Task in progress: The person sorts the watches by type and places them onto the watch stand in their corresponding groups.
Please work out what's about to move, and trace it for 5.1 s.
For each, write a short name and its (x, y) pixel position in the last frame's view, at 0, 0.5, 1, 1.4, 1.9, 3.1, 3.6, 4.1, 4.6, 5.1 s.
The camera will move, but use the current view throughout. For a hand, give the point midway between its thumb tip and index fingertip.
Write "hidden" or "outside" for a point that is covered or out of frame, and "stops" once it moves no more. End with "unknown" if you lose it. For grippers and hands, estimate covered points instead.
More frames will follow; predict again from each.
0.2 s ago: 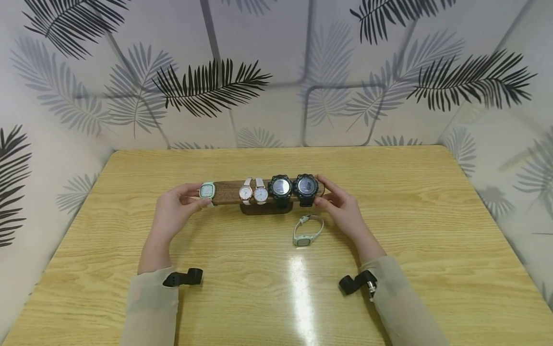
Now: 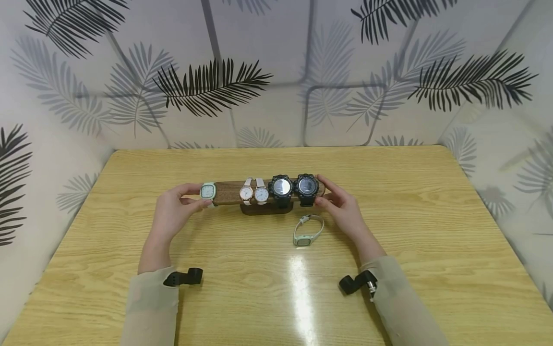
mint green square watch: (207, 191) (210, 190) (220, 192) (225, 191) (231, 190) stops
mint green square watch: (306, 235) (306, 235) (306, 235) (306, 235) (306, 235) (306, 235) (306, 235) (304, 240) (295, 246) (246, 201)
left hand: (215, 192) (218, 193) (226, 193) (231, 190) (237, 189) (304, 231) (305, 238) (303, 244) (294, 237) (244, 195)

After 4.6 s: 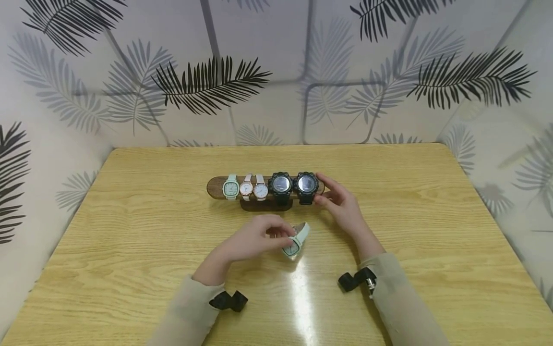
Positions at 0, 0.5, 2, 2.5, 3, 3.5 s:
mint green square watch: (295, 244) (246, 199) (207, 192) (208, 190) (214, 188) (214, 188)
left hand: (294, 235) (244, 193) (215, 183) (218, 188) (222, 186) (218, 182)

